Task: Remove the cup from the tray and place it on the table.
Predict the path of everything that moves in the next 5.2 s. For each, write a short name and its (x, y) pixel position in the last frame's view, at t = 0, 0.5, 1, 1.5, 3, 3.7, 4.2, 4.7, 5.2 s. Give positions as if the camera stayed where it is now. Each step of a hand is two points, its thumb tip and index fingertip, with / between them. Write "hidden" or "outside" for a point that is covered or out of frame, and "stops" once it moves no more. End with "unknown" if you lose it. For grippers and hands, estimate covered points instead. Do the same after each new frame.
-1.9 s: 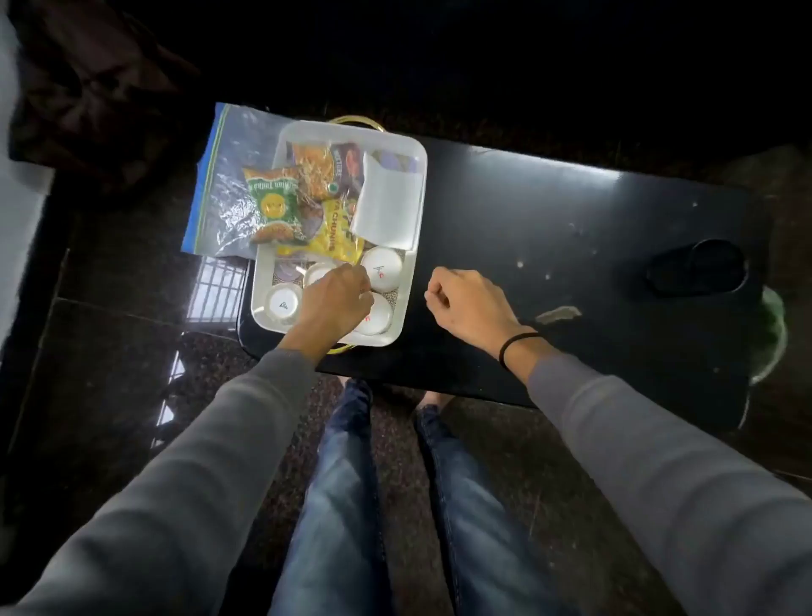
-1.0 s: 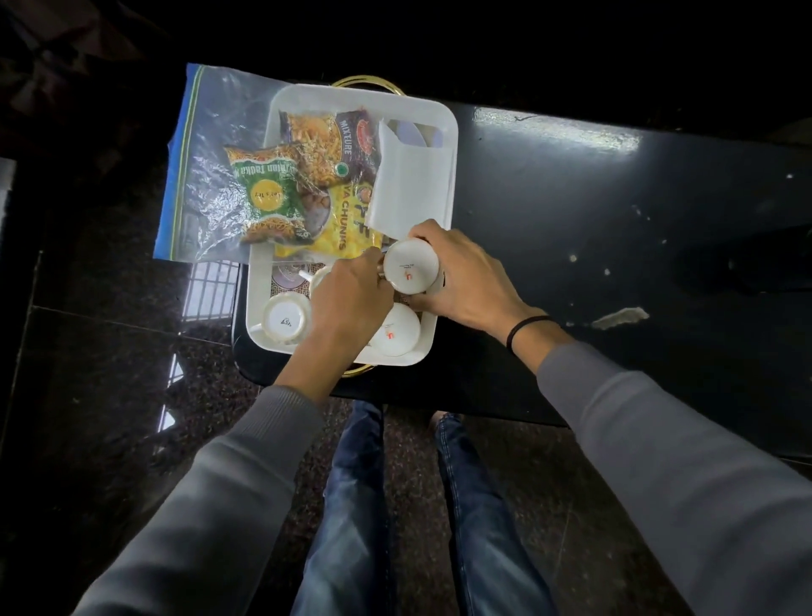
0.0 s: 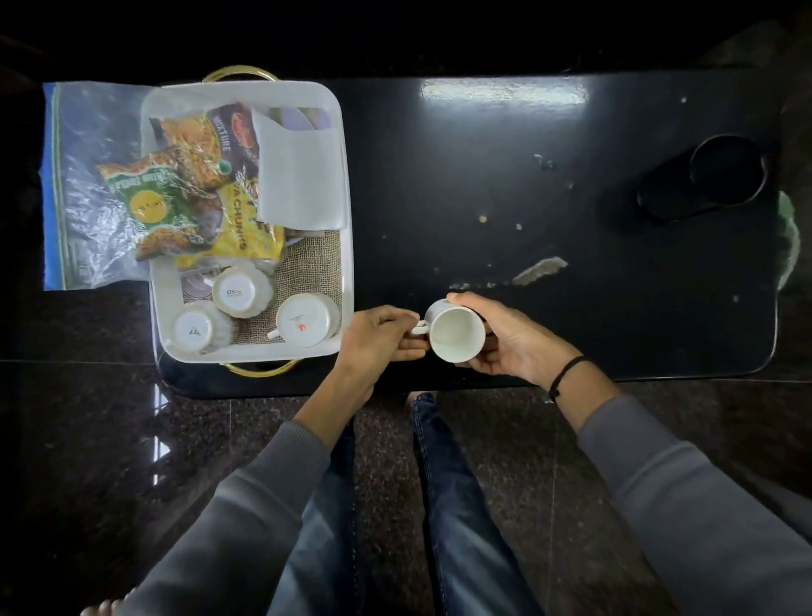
white mug: (306, 319) (306, 319) (306, 319) (325, 318) (559, 307) (537, 330) (530, 327) (569, 327) (569, 327)
left hand: (413, 316)/(420, 319) (412, 320)/(417, 327) (393, 313)/(394, 319) (339, 329)/(310, 274) (560, 325)/(555, 282) (517, 343)/(534, 309) (499, 313)/(517, 286) (435, 276)/(442, 260) (245, 311)/(230, 271)
right hand: (446, 296)/(449, 319) (447, 303)/(454, 331) (468, 283)/(485, 315) (329, 278)/(343, 296) (569, 302)/(582, 284) (544, 356)/(555, 301) (518, 351)/(544, 290) (450, 283)/(456, 268) (260, 304)/(259, 267)

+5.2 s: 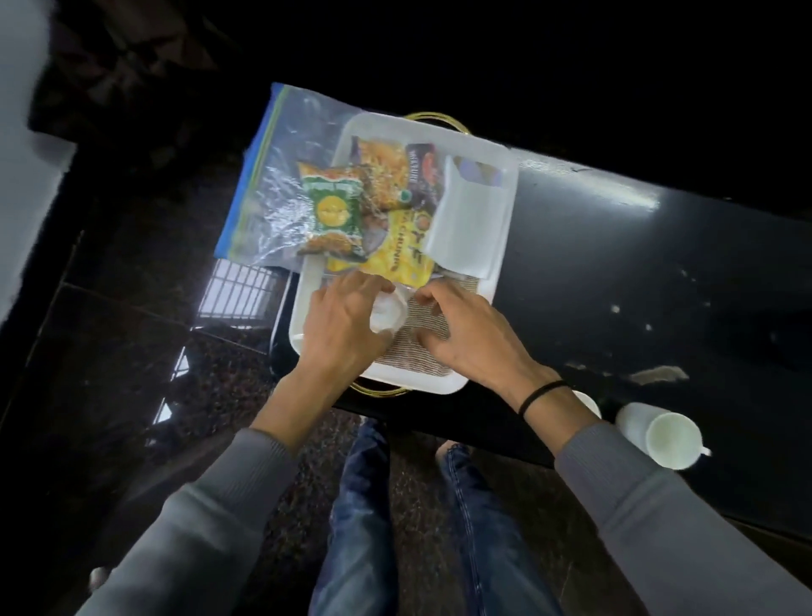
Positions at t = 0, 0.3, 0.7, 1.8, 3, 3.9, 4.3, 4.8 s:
small patterned white cup: (388, 311) (396, 311) (401, 304) (585, 346) stops
small patterned white cup: (325, 331) (325, 331) (325, 331) (325, 331) (325, 331) (358, 325) (442, 298) (672, 330)
left hand: (390, 331)/(386, 290) (386, 329)/(389, 273) (418, 322)/(394, 272) (564, 325)/(558, 325) (456, 289)/(457, 287) (356, 343)/(370, 297) (462, 325)/(442, 280) (678, 369)/(671, 308)
right hand: (411, 331)/(417, 295) (388, 332)/(399, 289) (425, 308)/(428, 284) (601, 318)/(593, 340) (473, 283)/(477, 302) (382, 314)/(384, 323) (470, 279)/(453, 305) (706, 313)/(673, 319)

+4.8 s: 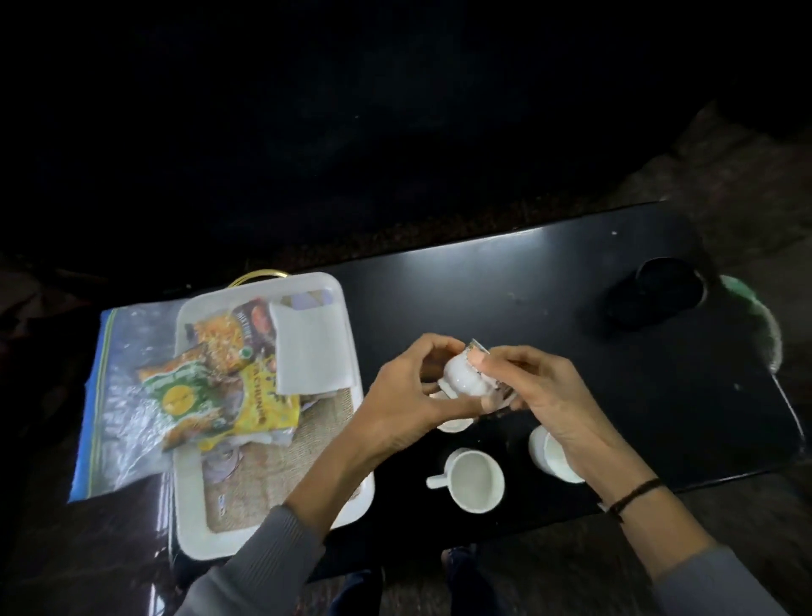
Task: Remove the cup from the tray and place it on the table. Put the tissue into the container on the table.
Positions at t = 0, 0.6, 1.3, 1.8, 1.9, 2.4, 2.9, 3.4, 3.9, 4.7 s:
small patterned white cup: (471, 373) (535, 373) (532, 380) (528, 378) (541, 378) stops
white tissue: (312, 347) (312, 347) (312, 347) (312, 347) (312, 347) (312, 347) (312, 326) (309, 348) (331, 339) (505, 321)
left hand: (491, 405)/(468, 353) (524, 395)/(529, 353) (502, 371)/(521, 358) (463, 365)/(480, 354) (445, 365)/(461, 353) (312, 371)/(285, 338) (305, 348)/(300, 343) (270, 349)/(282, 347) (291, 357)/(290, 343) (452, 314)/(456, 319)
right hand: (474, 353)/(476, 360) (525, 395)/(542, 343) (514, 402)/(539, 356) (514, 375)/(522, 353) (491, 368)/(499, 352) (340, 364)/(346, 351) (305, 344)/(313, 330) (305, 365)/(291, 307) (314, 327)/(317, 331) (536, 325)/(533, 314)

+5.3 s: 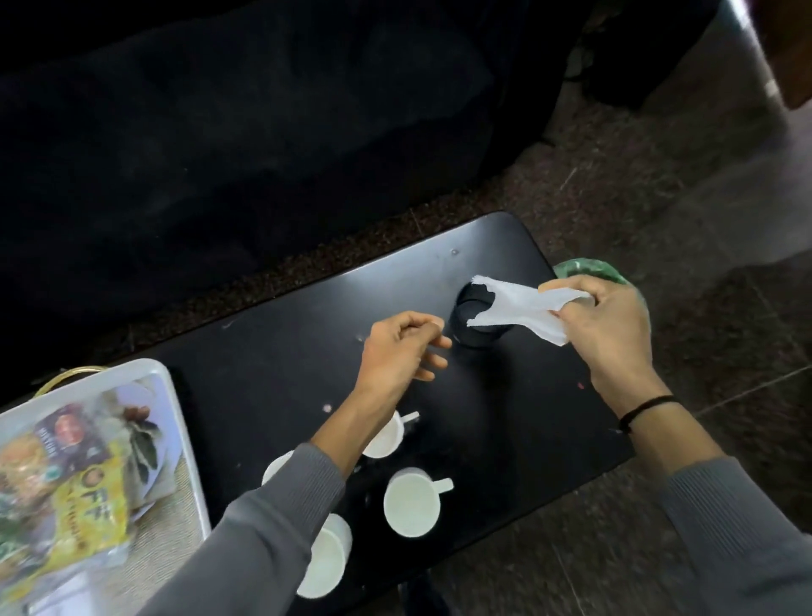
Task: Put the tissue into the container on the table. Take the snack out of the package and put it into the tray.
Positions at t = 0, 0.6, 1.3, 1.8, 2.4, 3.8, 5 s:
white tissue: (524, 309) (491, 303) (492, 299) (506, 293) stops
clear zip bag with blue seal: (61, 495) (61, 495) (61, 495) (61, 495) (61, 495) (87, 483) (84, 503)
left hand: (437, 324)/(443, 327) (450, 317)/(458, 319) (453, 322)/(460, 325) (348, 364)/(358, 366) (86, 496)/(92, 481) outside outside
right hand: (561, 307)/(538, 291) (510, 293)/(515, 287) (501, 297)/(518, 288) (367, 362)/(379, 364) (96, 495)/(110, 491) outside outside

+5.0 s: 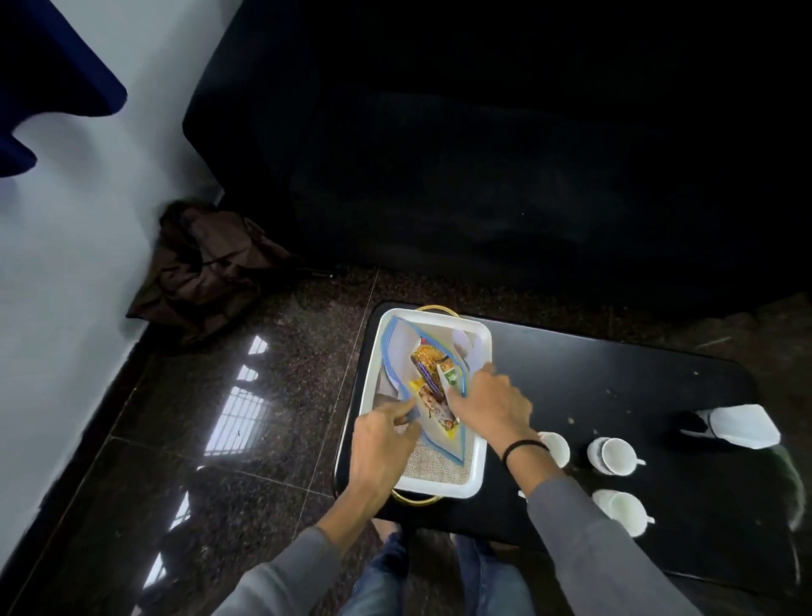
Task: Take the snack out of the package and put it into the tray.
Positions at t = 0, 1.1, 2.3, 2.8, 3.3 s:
clear zip bag with blue seal: (426, 385) (450, 433) (443, 401) (422, 393) (387, 450)
green snack packet: (449, 373) (420, 405) hidden (475, 369) (485, 344)
yellow snack packet: (434, 409) hidden (370, 366) (369, 361) (349, 402)
brown and orange mixture snack packet: (426, 365) (403, 460) (408, 441) (386, 428) (341, 476)
left hand: (413, 418)/(409, 394) (414, 390)/(430, 410) (381, 387)/(397, 401) (371, 373)/(368, 384) (343, 411)/(345, 421)
right hand: (453, 385)/(478, 379) (484, 372)/(465, 355) unknown

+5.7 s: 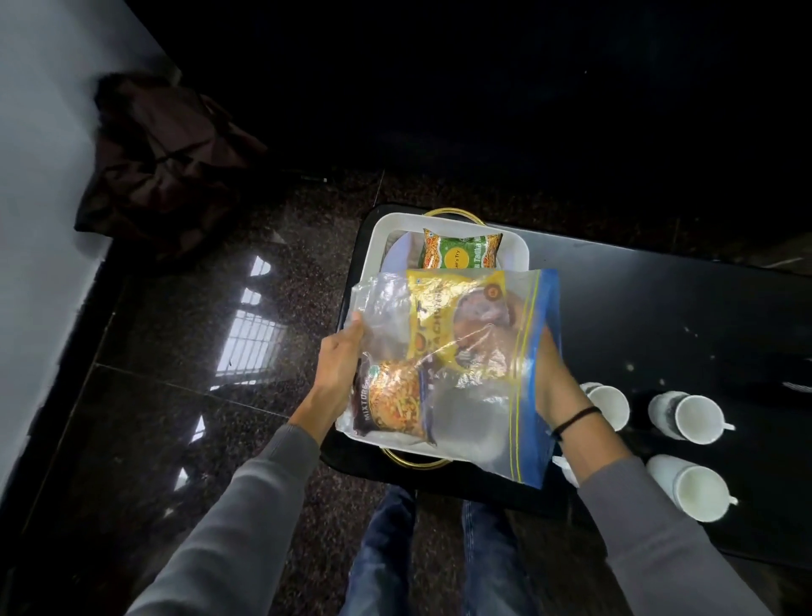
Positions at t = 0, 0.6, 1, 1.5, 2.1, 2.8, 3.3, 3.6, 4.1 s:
clear zip bag with blue seal: (447, 368) (407, 370) (402, 381) (408, 356) (401, 339) (431, 350) (433, 326) (408, 305) (404, 298)
yellow snack packet: (459, 318) (539, 288) (478, 322) (433, 319) stops
brown and orange mixture snack packet: (392, 399) (336, 418) (331, 424) (343, 411) (350, 396) (388, 378) (453, 324) (539, 299) (549, 350)
left hand: (362, 315)/(386, 346) (334, 340)/(351, 353) (325, 339)/(336, 348) (327, 333)/(343, 350) (318, 323)/(337, 340) (334, 304)/(357, 336) (365, 326)/(381, 338) (343, 317)/(348, 312) (345, 308)/(337, 299)
right hand: (490, 317)/(477, 314) (548, 288)/(555, 287) (498, 308)/(493, 308) (498, 318)/(498, 308) (467, 314)/(457, 309) (465, 377)/(448, 399) (461, 322)/(464, 299) (541, 291)/(545, 288) (569, 347)/(568, 347)

